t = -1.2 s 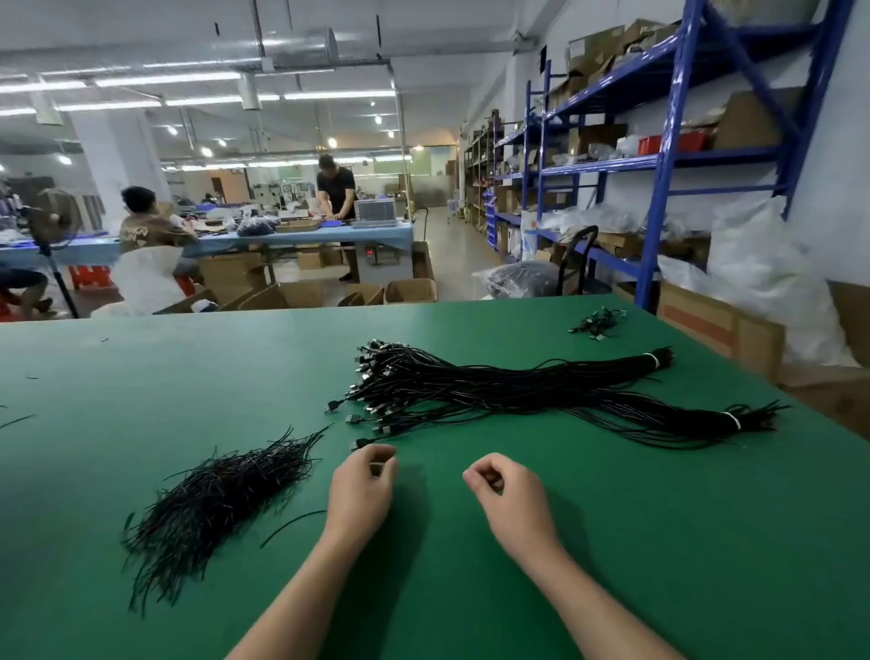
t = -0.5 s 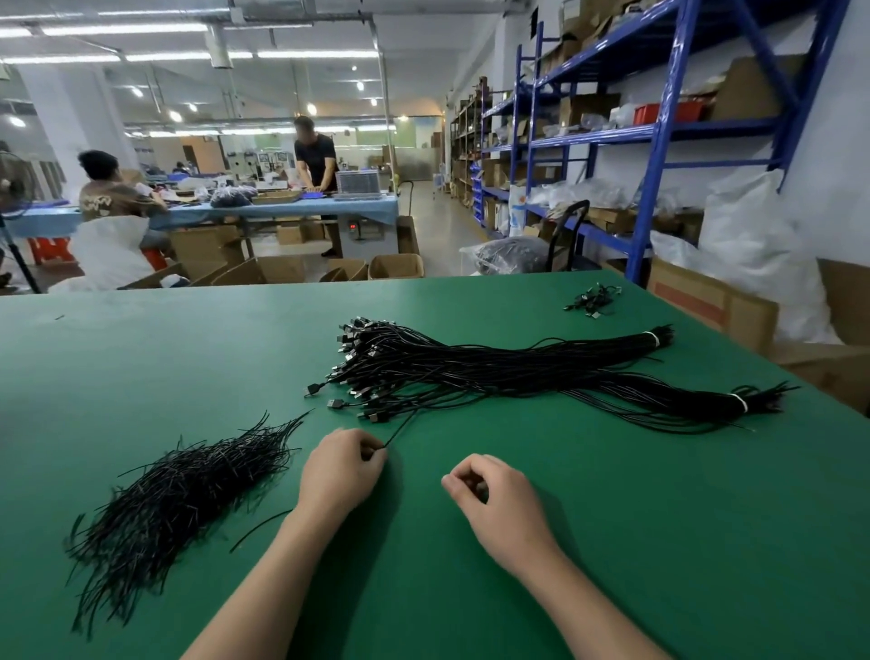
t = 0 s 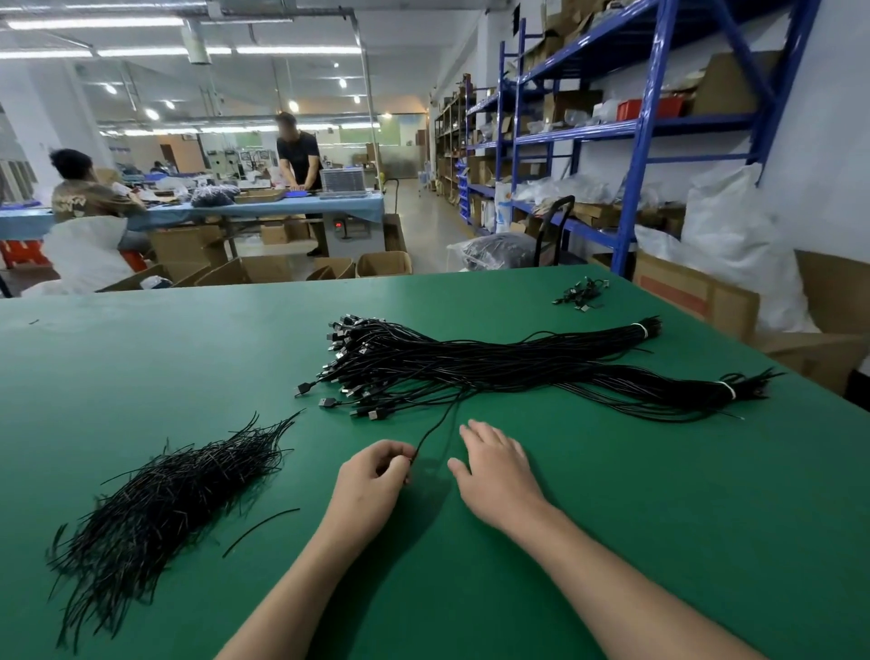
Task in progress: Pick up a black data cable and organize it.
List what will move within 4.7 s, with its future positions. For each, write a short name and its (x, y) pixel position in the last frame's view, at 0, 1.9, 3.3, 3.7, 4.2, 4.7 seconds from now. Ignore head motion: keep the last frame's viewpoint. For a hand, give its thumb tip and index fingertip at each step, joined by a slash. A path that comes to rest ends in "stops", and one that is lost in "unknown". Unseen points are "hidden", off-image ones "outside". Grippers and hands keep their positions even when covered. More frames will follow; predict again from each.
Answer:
black USB data cable: (435, 426) (425, 309) (381, 508) (380, 517) (396, 511) (528, 479)
left hand: (397, 461)/(418, 454) (360, 281)/(390, 263) (453, 552)/(484, 488) (456, 525)/(479, 515) (464, 526)/(484, 516) (501, 529)/(517, 511)
right hand: (453, 450)/(462, 413) (495, 363)/(475, 373) (494, 529)/(453, 532) (477, 535)/(458, 590) (500, 505)/(493, 539) (571, 325)/(530, 348)

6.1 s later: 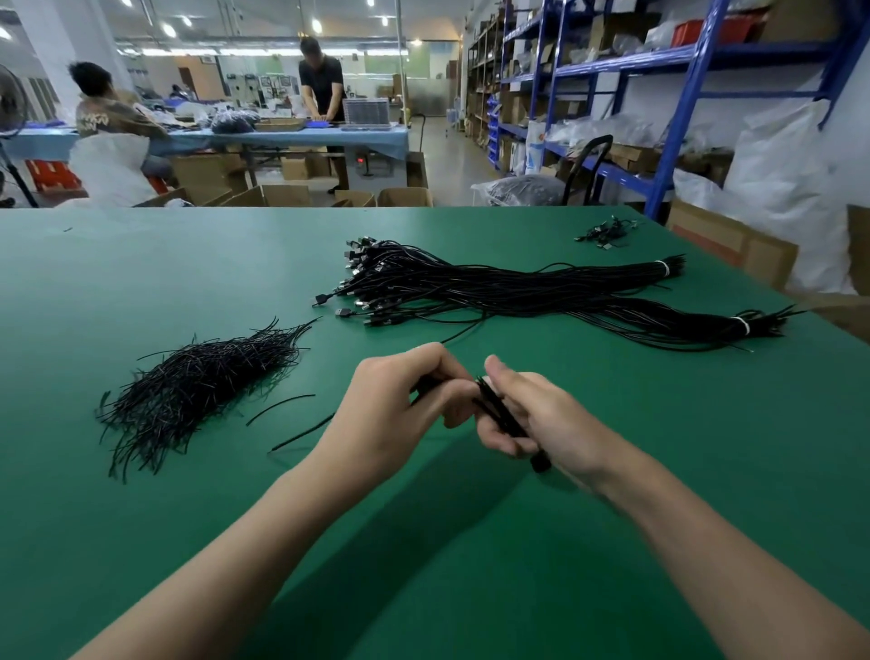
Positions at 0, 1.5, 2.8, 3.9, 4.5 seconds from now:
black USB data cable: (487, 399) (468, 445) (475, 442) (452, 395) (460, 408)
left hand: (469, 383)/(461, 394) (473, 447)/(476, 424) (465, 420)/(450, 421) (437, 391)/(439, 432) (453, 398)/(461, 452)
right hand: (482, 358)/(455, 424) (462, 446)/(466, 503) (475, 440)/(499, 485) (492, 405)/(480, 408) (458, 389)/(461, 426)

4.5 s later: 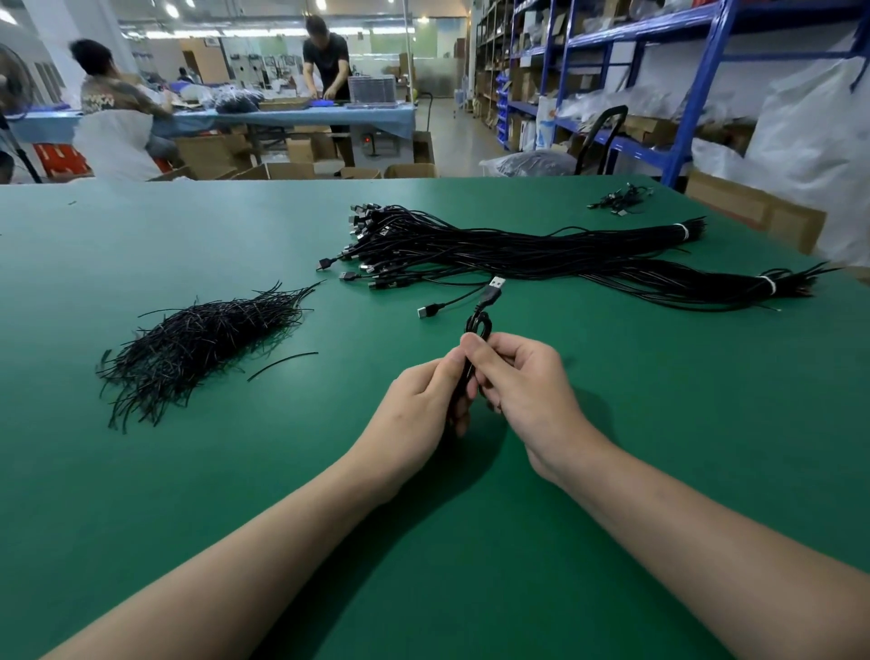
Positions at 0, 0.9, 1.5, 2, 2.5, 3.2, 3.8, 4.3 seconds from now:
black USB data cable: (469, 357) (460, 364) (474, 367) (478, 360) (487, 356) (476, 365) (470, 361) (463, 380)
black twist tie: (281, 361) (311, 353) (462, 368) (465, 364) (475, 369) (465, 371) hidden hidden
left hand: (461, 346)/(470, 401) (286, 343)/(290, 341) (455, 361)/(466, 365) (454, 363)/(473, 358) (466, 368)/(481, 367) (450, 371)/(474, 371) (460, 367)/(467, 367) (467, 407)/(450, 373)
right hand: (466, 337)/(470, 377) (457, 343)/(450, 372) (467, 350)/(481, 383) (472, 343)/(488, 377) (475, 347)/(488, 358) (475, 348)/(475, 360) (463, 347)/(470, 357) (453, 364)/(469, 371)

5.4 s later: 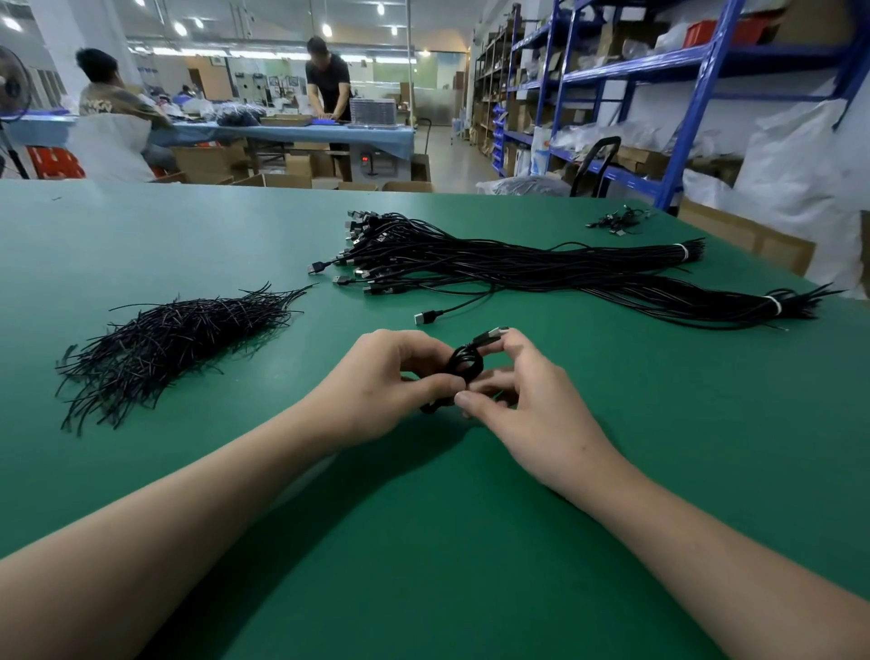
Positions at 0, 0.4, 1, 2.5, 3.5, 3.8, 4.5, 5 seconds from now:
black USB data cable: (454, 374) (451, 372) (457, 378) (454, 366) (456, 382) (461, 377) (456, 374) (482, 362)
black twist tie: hidden (463, 381) hidden (472, 368) (471, 375) (476, 375) (473, 363) (495, 360)
left hand: (457, 383)/(467, 377) (456, 374)/(454, 385) (458, 385)/(465, 380) (462, 363)/(464, 356) (467, 376)/(474, 371) (474, 372)/(478, 367) (454, 320)/(445, 374) (493, 362)/(481, 365)
right hand: (457, 392)/(468, 360) (464, 385)/(477, 366) (463, 394)/(478, 389) (470, 377)/(478, 388) (473, 375)/(482, 388) (480, 373)/(493, 402) (481, 361)/(494, 390) (497, 334)/(511, 380)

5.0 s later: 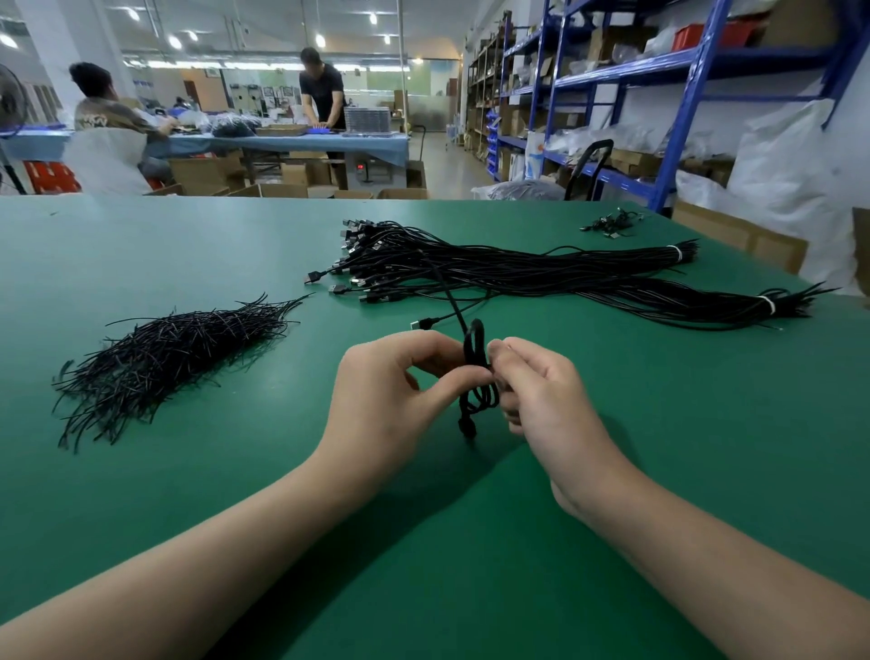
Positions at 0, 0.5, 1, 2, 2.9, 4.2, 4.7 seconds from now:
black twist tie: (489, 367) (487, 361) (494, 353) hidden hidden (491, 353) (497, 350)
left hand: (487, 369)/(475, 373) (465, 335)/(481, 407) (493, 365)/(485, 352) (483, 365)/(468, 361) (485, 334)/(483, 380) (493, 358)/(486, 347) (458, 327)/(453, 363)

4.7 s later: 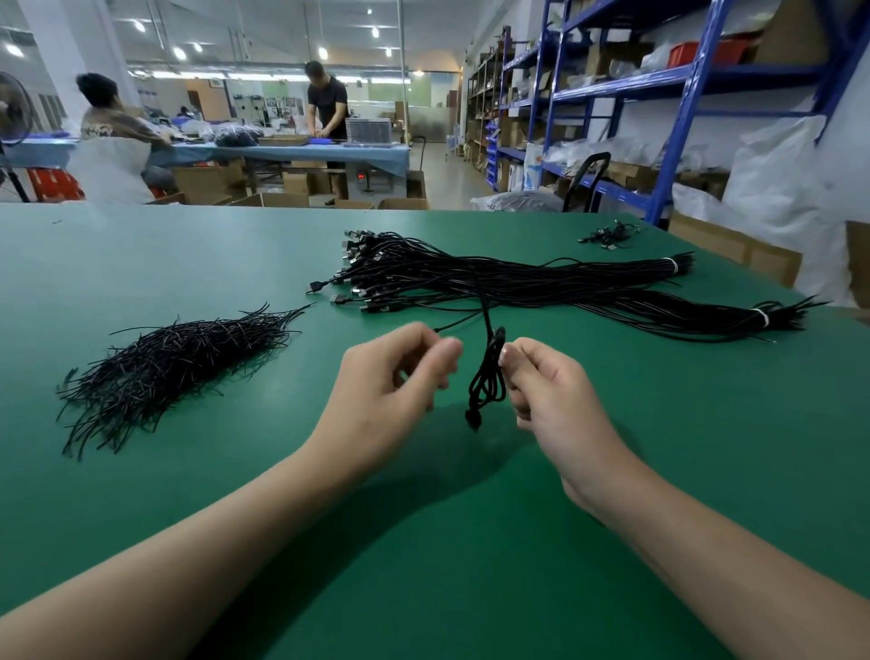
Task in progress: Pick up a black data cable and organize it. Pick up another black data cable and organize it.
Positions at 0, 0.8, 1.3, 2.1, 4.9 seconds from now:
black USB data cable: (488, 373) (451, 361) (635, 365) hidden (637, 304)
black USB data cable: (468, 317) (468, 317) (468, 317) (468, 317) (415, 189)
left hand: (458, 340)/(453, 375) (453, 348)/(467, 388) (459, 375)/(478, 402) (467, 382)/(481, 413) (422, 145)/(424, 149)
right hand: (502, 345)/(514, 390) (483, 370)/(479, 384) (624, 348)/(662, 369) (550, 351)/(579, 327) (512, 278)/(503, 278)

